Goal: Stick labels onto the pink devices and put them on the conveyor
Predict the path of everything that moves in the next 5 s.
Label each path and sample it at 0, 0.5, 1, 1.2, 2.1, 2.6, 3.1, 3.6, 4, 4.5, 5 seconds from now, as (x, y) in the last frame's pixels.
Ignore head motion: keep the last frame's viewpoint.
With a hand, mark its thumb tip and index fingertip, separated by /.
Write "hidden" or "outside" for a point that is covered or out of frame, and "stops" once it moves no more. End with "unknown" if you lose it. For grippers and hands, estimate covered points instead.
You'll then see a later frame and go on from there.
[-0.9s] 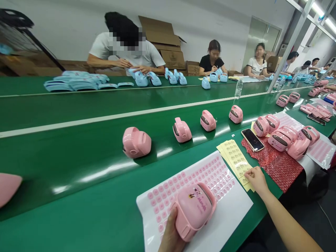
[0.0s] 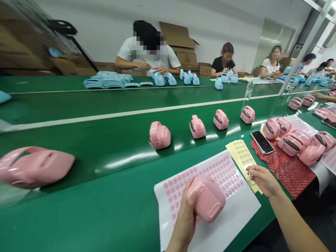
pink device with handle: (207, 198) (206, 196) (205, 197) (205, 197) (203, 198) (207, 205) (216, 189) (216, 192) (216, 193) (215, 197) (213, 197)
small printed label: (249, 174) (212, 192) (210, 194) (208, 198) (206, 198) hidden hidden hidden hidden hidden hidden
left hand: (196, 186)/(195, 177) (198, 186)/(194, 176) (196, 186)/(193, 178) (196, 186)/(192, 178) (195, 186)/(192, 178) (186, 194)/(204, 180) (202, 210)/(200, 194) (196, 205)/(201, 201) (194, 207)/(200, 204) (192, 205)/(197, 210) (186, 213)/(196, 214)
right hand: (248, 171)/(249, 173) (209, 187)/(214, 190) (209, 194)/(213, 193) (210, 198)/(212, 196) (213, 192)/(208, 190) (215, 183)/(215, 173) (228, 171)/(231, 159) (229, 172)/(233, 157) (229, 172)/(235, 157) (228, 174)/(233, 158) (225, 176)/(229, 163)

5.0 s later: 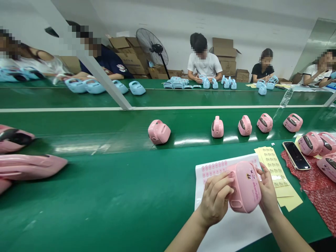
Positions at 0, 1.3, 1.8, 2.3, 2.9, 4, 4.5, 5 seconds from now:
pink device with handle: (244, 187) (245, 186) (246, 183) (246, 184) (246, 184) (245, 184) (252, 186) (244, 188)
left hand: (226, 189)/(234, 193) (238, 187)/(242, 170) (240, 183)/(245, 165) (240, 186)/(247, 166) (239, 187)/(246, 166) (241, 192)/(237, 155) (249, 205)/(240, 169) (246, 183)/(236, 169)
right hand: (255, 173)/(259, 163) (249, 175)/(253, 159) (250, 173)/(250, 163) (247, 176)/(248, 163) (247, 176)/(249, 165) (249, 174)/(247, 165) unknown

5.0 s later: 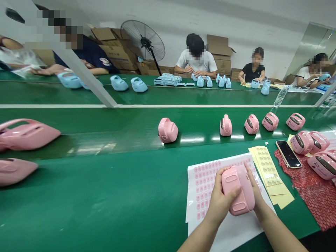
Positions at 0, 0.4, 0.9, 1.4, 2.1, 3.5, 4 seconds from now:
pink device with handle: (238, 190) (231, 193) (212, 185) (192, 189) (205, 180) (195, 188) (209, 194)
left hand: (239, 184)/(230, 170) (225, 194)/(230, 175) (193, 183)/(210, 176) (173, 193)/(189, 178) (190, 181)/(204, 168) (179, 190)/(191, 179) (215, 212)/(196, 178)
right hand: (241, 179)/(244, 163) (235, 179)/(243, 161) (239, 174)/(239, 164) (221, 164)/(217, 165) (212, 180)/(212, 183) (218, 168)/(215, 163) (217, 174)/(221, 176)

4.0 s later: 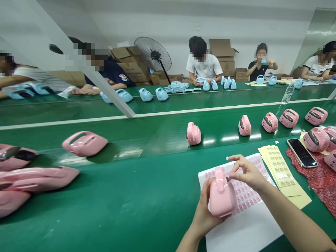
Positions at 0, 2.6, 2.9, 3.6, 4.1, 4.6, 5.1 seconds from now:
pink device with handle: (222, 194) (233, 123) stops
pink device with handle: (270, 122) (278, 121) (281, 132) (250, 191) (243, 188) stops
right hand: (227, 175)/(232, 176) (280, 117)/(281, 116) (288, 126)/(287, 127) (295, 173)/(297, 167) (294, 174)/(293, 174) (293, 175)/(293, 176) (294, 178)/(295, 181)

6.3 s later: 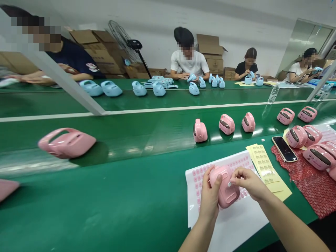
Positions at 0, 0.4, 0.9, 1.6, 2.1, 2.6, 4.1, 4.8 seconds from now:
pink device with handle: (224, 186) (223, 187) (215, 188) (210, 190) (195, 202) (185, 192) (194, 191) (193, 195)
small printed label: (229, 184) (226, 183) (218, 187) (210, 191) hidden hidden hidden hidden
left hand: (219, 173)/(214, 166) (219, 173)/(213, 166) (208, 175)/(204, 170) (200, 177)/(198, 172) (176, 206)/(183, 192) (165, 196)/(178, 178) (179, 193)/(187, 178) (188, 206)/(171, 181)
right hand: (229, 180)/(233, 182) (226, 180)/(229, 182) (220, 181)/(220, 185) (211, 184)/(214, 187) (215, 171)/(212, 155) (208, 171)/(209, 159) (210, 173)/(217, 154) (210, 165)/(213, 152)

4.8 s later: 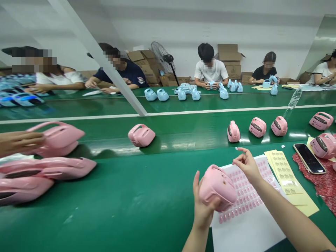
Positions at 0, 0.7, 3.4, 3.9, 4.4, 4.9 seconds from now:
pink device with handle: (218, 188) (236, 199) (230, 130) stops
pink device with handle: (279, 126) (279, 126) (280, 143) (249, 182) (242, 177) (244, 182)
left hand: (216, 196)/(200, 173) (240, 221)/(231, 184) (250, 183)/(240, 164) (235, 194)/(237, 188) (226, 185)/(226, 174) (235, 169)/(232, 163)
right hand: (233, 163)/(235, 151) (237, 188)/(236, 170) (295, 140)/(297, 135) (286, 179)/(286, 177) (294, 183)/(295, 184) (296, 176)/(294, 178)

